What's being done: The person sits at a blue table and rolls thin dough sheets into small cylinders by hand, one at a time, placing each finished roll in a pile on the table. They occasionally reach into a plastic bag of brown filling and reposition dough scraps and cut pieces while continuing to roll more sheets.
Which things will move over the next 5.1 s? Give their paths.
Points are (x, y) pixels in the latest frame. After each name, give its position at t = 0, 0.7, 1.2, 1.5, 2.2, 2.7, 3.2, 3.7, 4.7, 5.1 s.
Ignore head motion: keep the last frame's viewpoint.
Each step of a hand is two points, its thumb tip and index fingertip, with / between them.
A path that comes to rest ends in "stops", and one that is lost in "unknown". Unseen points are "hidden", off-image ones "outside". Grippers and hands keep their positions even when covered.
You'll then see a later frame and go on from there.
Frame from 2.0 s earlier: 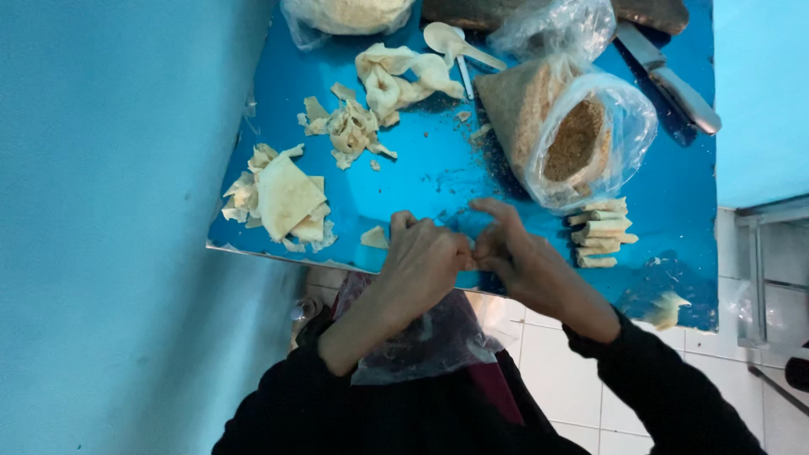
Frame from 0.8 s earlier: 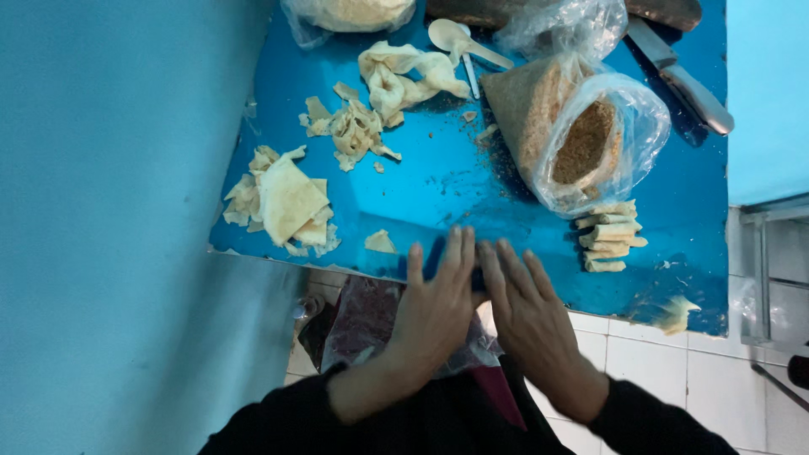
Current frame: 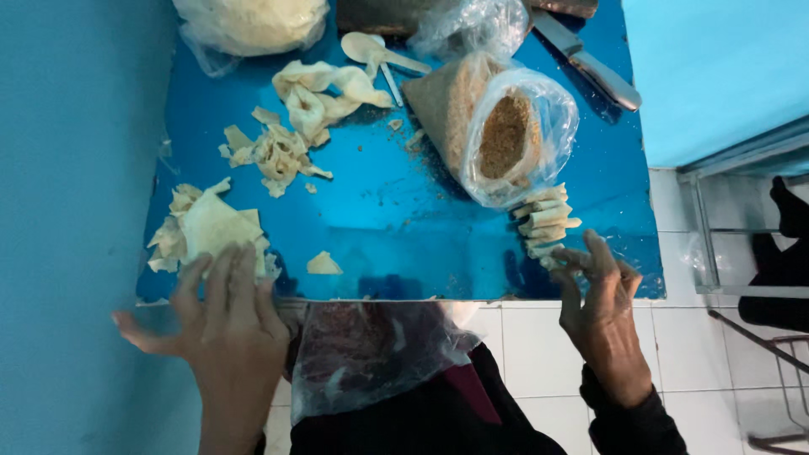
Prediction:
thin triangular dough sheet: hidden hidden hidden hidden (407, 267) (413, 266) (419, 278) (422, 278) (422, 260) (432, 259)
thin folded dough sheet: hidden (224, 218) (243, 226) (253, 226) (407, 253) (406, 254) (421, 266) (426, 269) (309, 227) (309, 227)
left hand: (264, 278)/(248, 258) (201, 265)/(186, 256) (211, 264)/(184, 239) (222, 270)/(183, 242) (390, 270)/(409, 262) (397, 274)/(408, 258) (401, 283)/(414, 261) (405, 288)/(413, 260) (389, 298)/(399, 269) (400, 305)/(410, 284)
right hand: (559, 273)/(583, 241) (299, 281)/(283, 240) (242, 228)/(255, 186) (241, 226)/(258, 185) (426, 273)/(441, 222) (444, 272)/(453, 231) (432, 285)/(446, 242) (441, 285)/(454, 244) (455, 283)/(454, 242) (500, 297)/(485, 260)

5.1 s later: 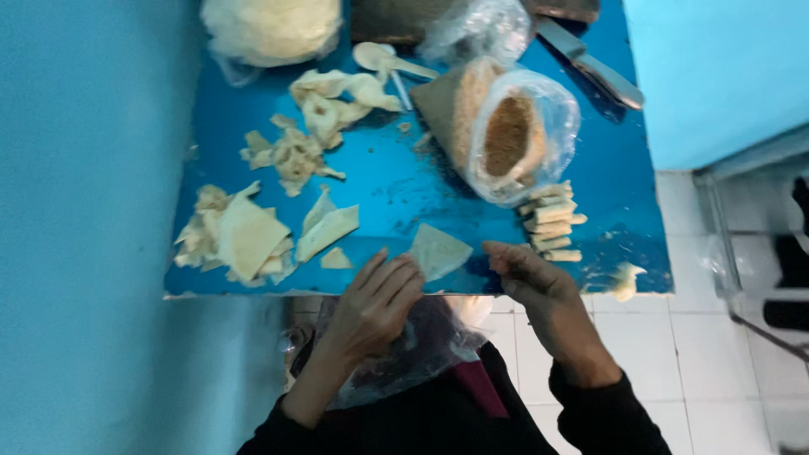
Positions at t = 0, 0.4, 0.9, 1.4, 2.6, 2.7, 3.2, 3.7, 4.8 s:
thin triangular dough sheet: (439, 252) (440, 253) (435, 253) (422, 254) (425, 260) (415, 263) (429, 261) (425, 256) (420, 245)
left hand: (409, 296)/(418, 276) (423, 295)/(425, 283) (414, 297)/(422, 277) (411, 299)/(416, 279) (402, 279)/(388, 271) (401, 279)/(389, 271) (404, 273)/(395, 273) (411, 289)/(418, 272) (415, 286)/(417, 260)
right hand: (506, 289)/(490, 252) (661, 321)/(632, 269) (525, 273)/(469, 244) (461, 271)/(428, 243) (456, 219)/(460, 193) (431, 264)/(434, 234) (466, 263)/(458, 219) (470, 266)/(450, 221) (450, 266)/(428, 223)

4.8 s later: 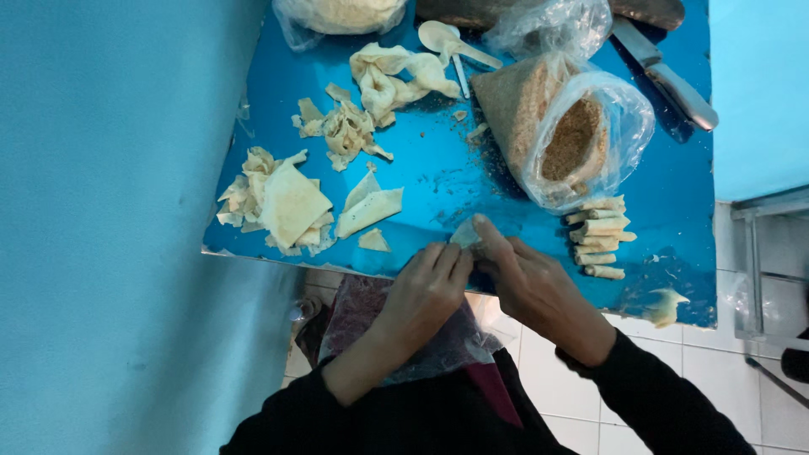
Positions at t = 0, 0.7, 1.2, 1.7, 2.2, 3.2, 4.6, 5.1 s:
thin triangular dough sheet: (372, 210) (372, 210) (372, 210) (372, 210) (372, 210) (436, 224) (479, 263) (488, 252)
thin folded dough sheet: (365, 203) (365, 203) (365, 203) (365, 203) (365, 203) (425, 220) (379, 218) (379, 218)
left hand: (455, 279)/(462, 254) (456, 274)/(461, 259) (455, 254)/(459, 243) (455, 273)/(459, 258) (467, 283)/(463, 240) (421, 199)/(419, 193) (467, 257)/(479, 251) (461, 287)/(471, 263)
right hand: (494, 265)/(483, 218) (494, 260)/(484, 207) (489, 253)/(490, 191) (493, 260)/(486, 216) (508, 280)/(487, 233) (652, 248)/(677, 209) (508, 276)/(548, 206) (550, 264)/(518, 225)

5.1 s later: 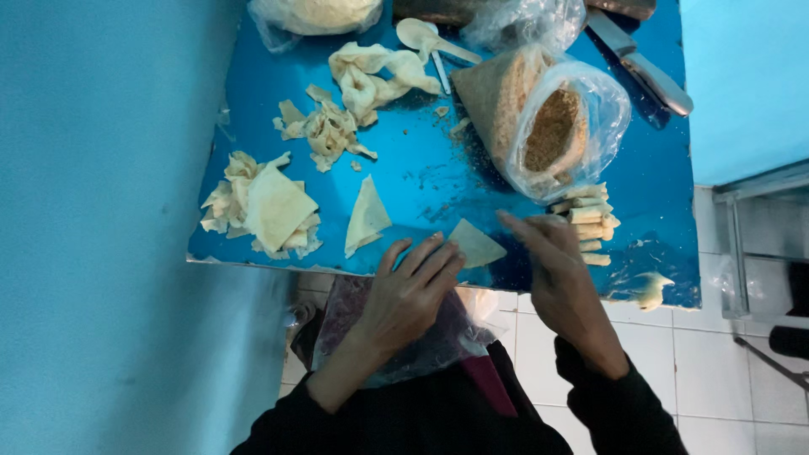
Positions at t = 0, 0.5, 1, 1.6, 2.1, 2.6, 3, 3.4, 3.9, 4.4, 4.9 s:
thin triangular dough sheet: (475, 245) (471, 251) (472, 253) (461, 252) (453, 246) (464, 251) (465, 250) (464, 246) stops
left hand: (450, 281)/(458, 257) (445, 285)/(454, 261) (453, 285)/(456, 263) (433, 265)/(425, 248) (434, 261)/(425, 255) (441, 260)/(433, 259) (439, 273)/(448, 257) (447, 276)/(455, 259) (450, 271)/(456, 248) (458, 239)/(451, 241) (447, 265)/(453, 245)
right hand: (536, 254)/(502, 216) (510, 237)/(483, 201) (568, 163)/(557, 124) (532, 153)/(529, 131) (466, 266)/(461, 247) (500, 262)/(493, 227) (505, 264)/(497, 222) (479, 279)/(472, 228) (481, 255)/(468, 204) (479, 244)/(471, 185) (497, 257)/(481, 208)

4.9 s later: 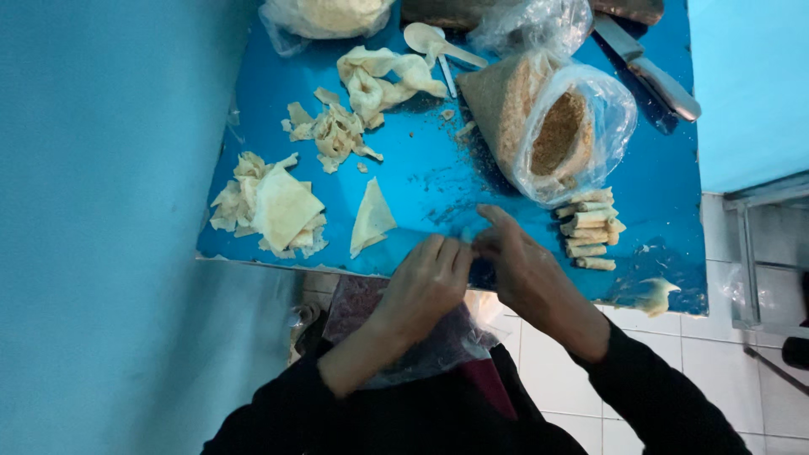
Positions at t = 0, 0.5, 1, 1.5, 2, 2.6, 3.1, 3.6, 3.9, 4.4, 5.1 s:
thin triangular dough sheet: (470, 243) (468, 244) (465, 245) (487, 264) (590, 238) (618, 232) stops
thin folded dough sheet: (372, 217) (372, 217) (382, 206) (400, 212) (411, 225) (494, 277) (494, 279) (488, 270) (482, 267) (481, 265) (471, 248)
left hand: (451, 267)/(456, 247) (477, 270)/(454, 212) (367, 206)/(362, 218) (396, 205)/(397, 193) (408, 214)/(408, 203) (491, 255)/(495, 252) (478, 265)/(477, 268) (475, 273)/(473, 261) (492, 286)/(489, 249) (470, 260)/(468, 223) (460, 284)/(464, 260)
right hand: (501, 260)/(485, 210) (500, 284)/(475, 231) (486, 265)/(491, 211) (507, 261)/(495, 225) (606, 244)/(642, 199) (512, 281)/(521, 227) (511, 276)/(521, 222) (509, 266)/(519, 221) (506, 280)/(530, 218) (498, 265)/(528, 208) (687, 349)/(664, 294)

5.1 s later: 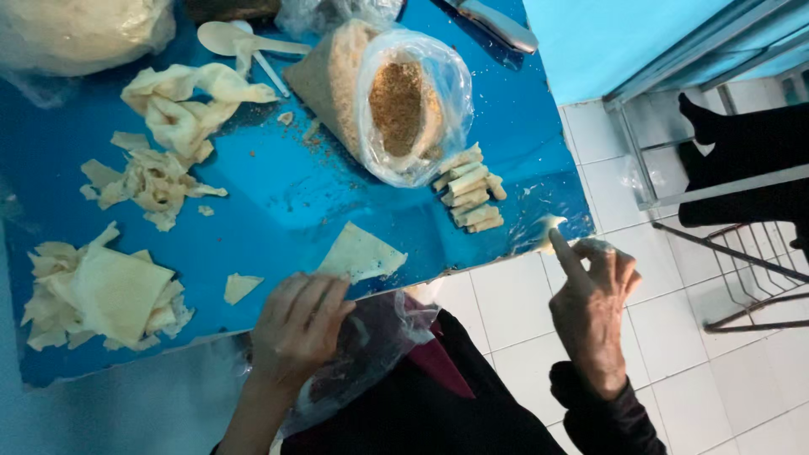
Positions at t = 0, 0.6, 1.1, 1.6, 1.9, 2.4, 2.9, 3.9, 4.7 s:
thin folded dough sheet: (360, 255) (345, 267) (339, 268) (345, 272) (335, 277) (318, 277) (337, 274) (332, 270) (335, 260)
left hand: (353, 303)/(347, 278) (341, 311)/(332, 288) (332, 311)/(324, 292) (338, 317)/(324, 296) (309, 304)/(290, 290) (307, 293)/(292, 294) (310, 293)/(298, 294) (323, 311)/(329, 290) (334, 273)/(330, 271)
right hand: (582, 282)/(548, 238) (398, 261)/(341, 246) (416, 267)/(363, 260) (367, 139)/(368, 72) (371, 142)/(362, 87) (335, 284)/(323, 261) (392, 270)/(368, 235) (359, 278)/(344, 237) (352, 275)/(315, 217)

